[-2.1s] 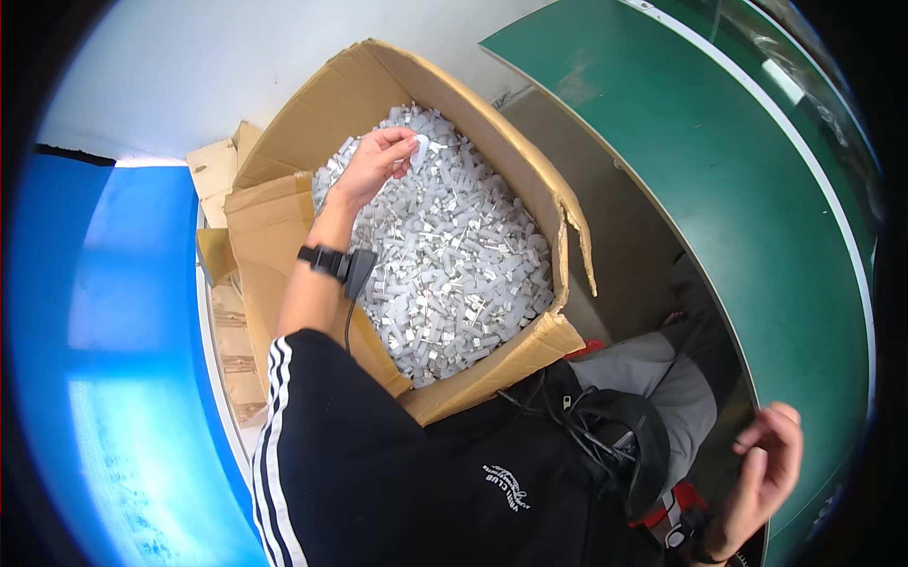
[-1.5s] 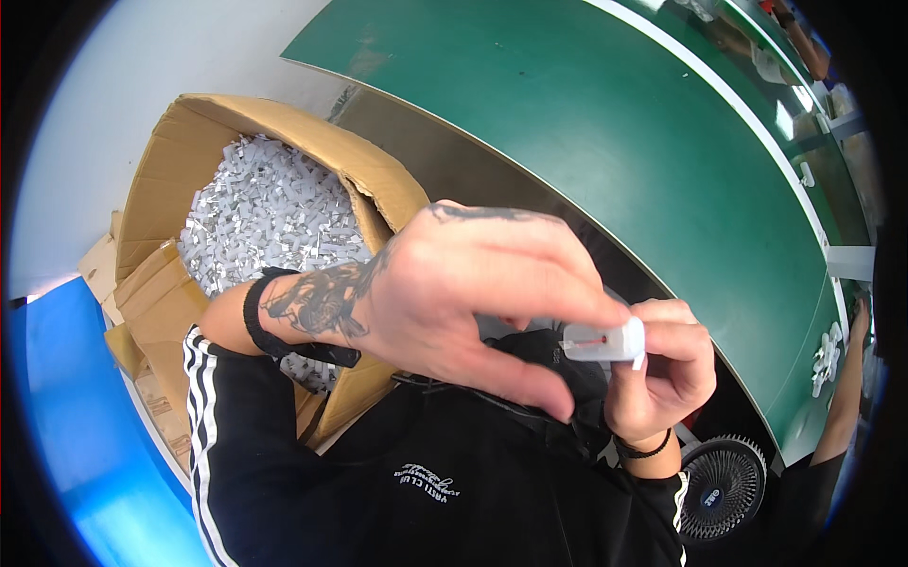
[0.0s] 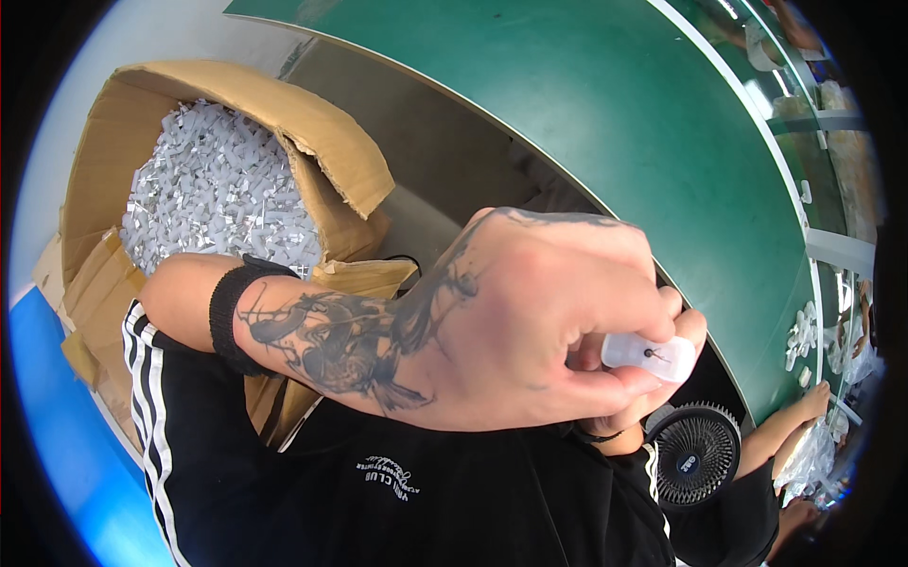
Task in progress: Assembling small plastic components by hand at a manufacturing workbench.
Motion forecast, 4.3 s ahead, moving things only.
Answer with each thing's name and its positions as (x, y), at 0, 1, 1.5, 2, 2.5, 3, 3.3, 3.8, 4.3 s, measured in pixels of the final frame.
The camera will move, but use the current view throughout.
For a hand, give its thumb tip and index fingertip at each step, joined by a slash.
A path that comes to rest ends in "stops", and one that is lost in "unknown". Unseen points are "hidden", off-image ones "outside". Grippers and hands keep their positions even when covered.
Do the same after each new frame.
white plastic component with wires: (648, 354) (777, 166) hidden hidden hidden hidden hidden hidden hidden
white plastic component with wires: hidden hidden hidden (193, 145) (568, 271) (643, 265) (653, 290) (670, 312) (663, 316)
left hand: (626, 364)/(668, 336) (170, 43)/(198, 30) (222, 175)/(205, 173) (179, 156)/(185, 156) (494, 265)/(546, 229) (568, 312)/(611, 259) (608, 285)/(610, 263) (643, 320)/(667, 280) (646, 323)/(672, 292)
right hand: (629, 370)/(651, 342) (792, 193)/(779, 169) (806, 150)/(803, 147) (721, 321)/(725, 251) (536, 270)/(571, 199) (628, 285)/(626, 259) (615, 296)/(622, 272) (635, 304)/(641, 284) (647, 312)/(647, 301)

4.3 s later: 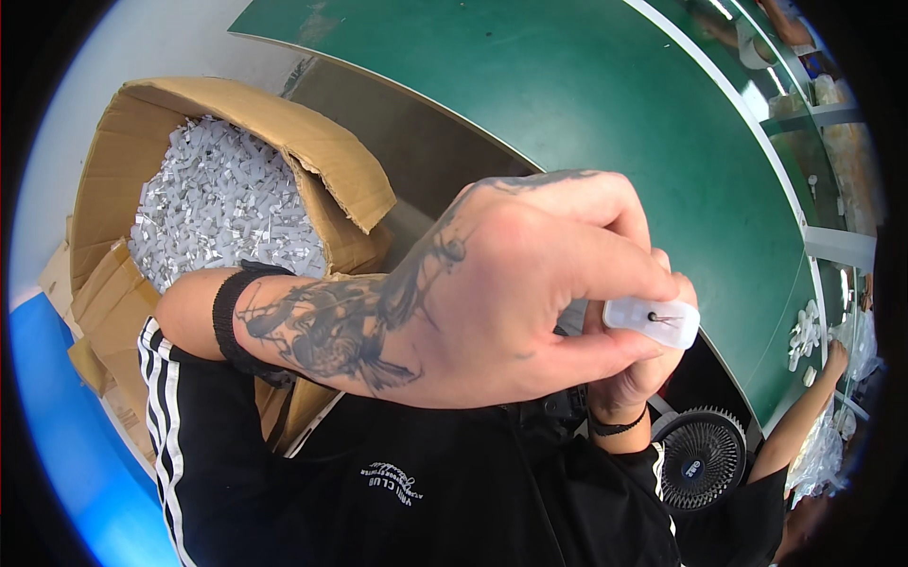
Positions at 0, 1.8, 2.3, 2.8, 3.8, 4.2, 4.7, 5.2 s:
white plastic component with wires: hidden hidden hidden hidden (582, 283) (621, 273) (638, 291) (640, 292)
left hand: (633, 326)/(657, 295) (198, 252)/(194, 244) (220, 235)/(221, 224) (238, 231)/(234, 226) (553, 333)/(608, 218) (563, 291)/(637, 261) (588, 312)/(658, 246) (594, 302)/(608, 287)

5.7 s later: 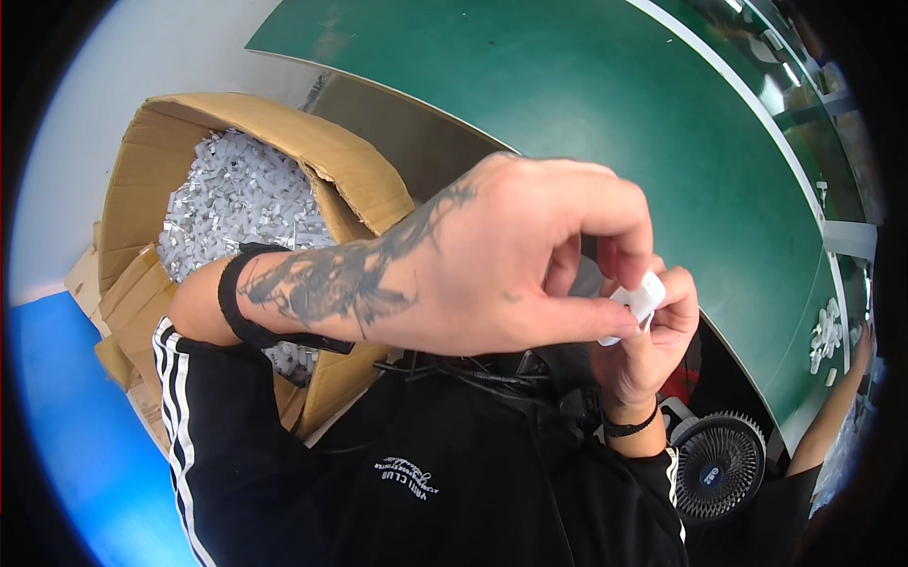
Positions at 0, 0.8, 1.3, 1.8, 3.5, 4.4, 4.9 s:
white plastic component with wires: (634, 306) (646, 342) (639, 337) (639, 344) hidden hidden hidden
white plastic component with wires: hidden hidden hidden hidden hidden (640, 308) (665, 324)
left hand: (603, 328)/(624, 274) (620, 332)/(650, 317) (592, 331)/(623, 308) (611, 349)/(640, 318) (216, 240)/(205, 241) (593, 289)/(646, 260) (595, 326)/(621, 301)
right hand: (632, 324)/(641, 302) (623, 333)/(634, 322) (617, 343)/(633, 327) (622, 340)/(630, 329) (808, 272)/(796, 239) (627, 319)/(637, 290) (653, 323)/(653, 306)

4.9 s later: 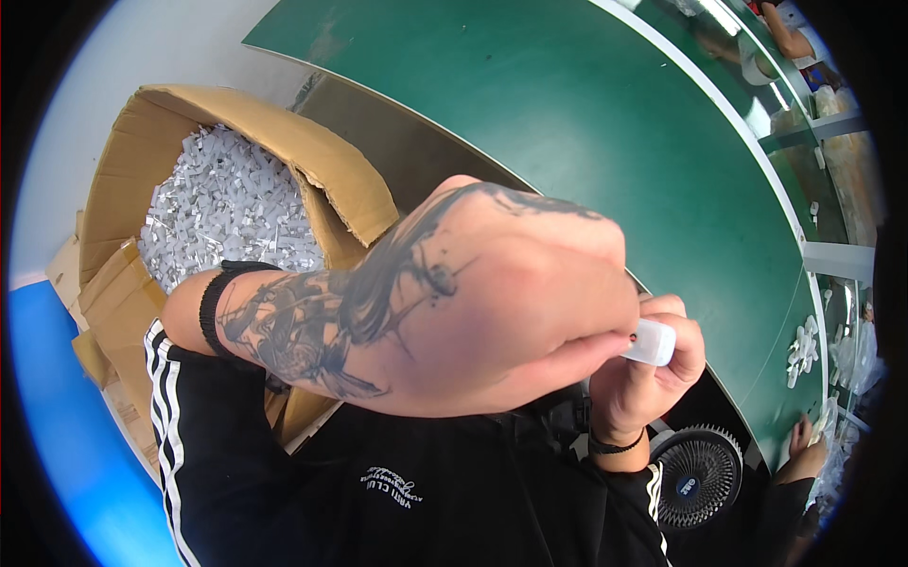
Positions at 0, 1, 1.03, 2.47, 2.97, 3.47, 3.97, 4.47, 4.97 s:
white plastic component with wires: (645, 340) (671, 387) (670, 392) hidden hidden hidden hidden hidden hidden
white plastic component with wires: hidden hidden hidden (182, 231) (555, 265) (648, 333) (649, 327) (647, 356) (646, 373)
left hand: (579, 341)/(606, 318) (617, 373)/(662, 351) (620, 375)/(663, 355) (181, 231)/(170, 228) (536, 269)/(526, 251) (610, 284)/(627, 258) (606, 331)/(620, 304) (625, 353)/(656, 329) (625, 367)/(658, 339)
right hand: (634, 340)/(634, 323) (630, 368)/(638, 352) (631, 375)/(639, 356) (753, 178)/(750, 160) (556, 308)/(576, 296) (631, 348)/(669, 343) (625, 334)/(653, 330) (626, 348)/(642, 340) (620, 363)/(639, 357)

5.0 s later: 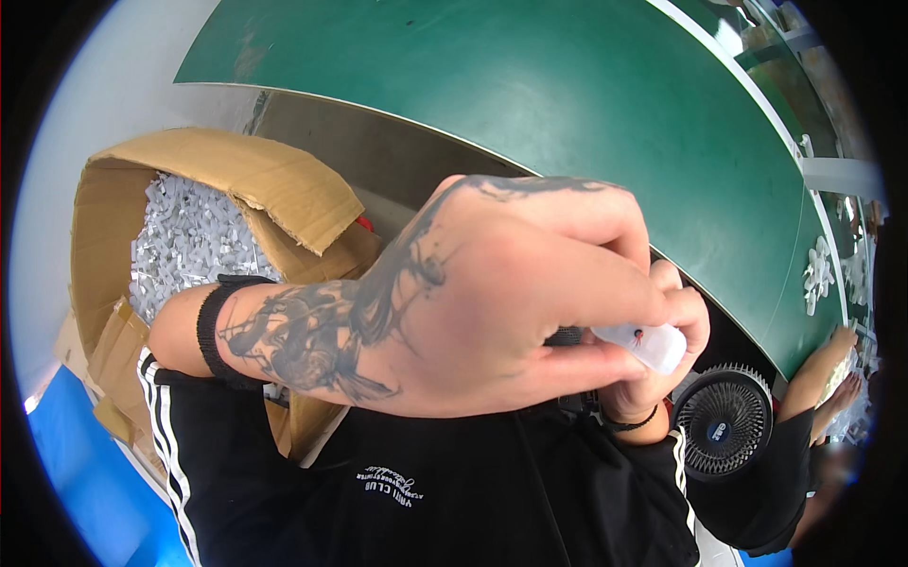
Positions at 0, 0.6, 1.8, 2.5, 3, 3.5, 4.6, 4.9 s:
white plastic component with wires: (643, 342) (629, 357) hidden hidden hidden hidden hidden hidden
white plastic cap: hidden hidden hidden (220, 265) hidden hidden (629, 394) (633, 415)
left hand: (616, 340)/(649, 305) (579, 371)/(629, 328) (189, 274)/(185, 265) (195, 262)/(203, 236) (216, 221)/(217, 226) (230, 227)/(224, 226) (692, 376)/(744, 369) (729, 417)/(758, 357)
right hand: (612, 332)/(635, 321) (623, 354)/(638, 328) unknown

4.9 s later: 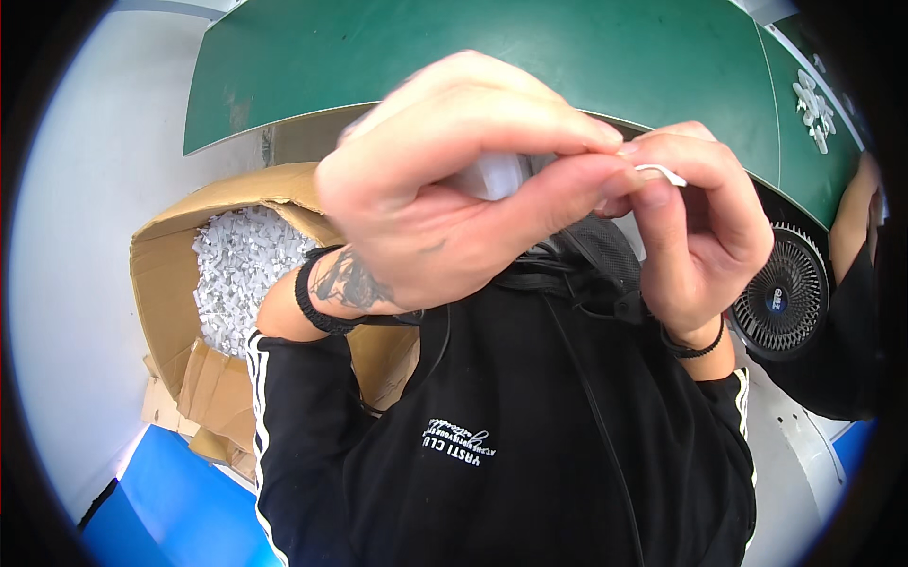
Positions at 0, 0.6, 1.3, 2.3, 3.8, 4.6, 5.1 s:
white plastic cap: (490, 176) (560, 101) (589, 110) (592, 123) (654, 208) (661, 191) (649, 191)
white wired stem piece: (654, 173) (692, 129) (641, 124) (632, 141) hidden hidden hidden
left hand: (596, 155)/(597, 102) (572, 131)/(559, 49) (579, 124)/(585, 74) (587, 155)/(591, 96) (633, 222)/(646, 170) (631, 222)/(637, 159) (627, 221)/(636, 157)
right hand: (643, 178)/(631, 158) (679, 126)/(666, 122) (636, 121)/(628, 112) (633, 136)/(643, 122) (635, 239)/(659, 215) (654, 219)/(659, 186) (657, 212)/(661, 186)

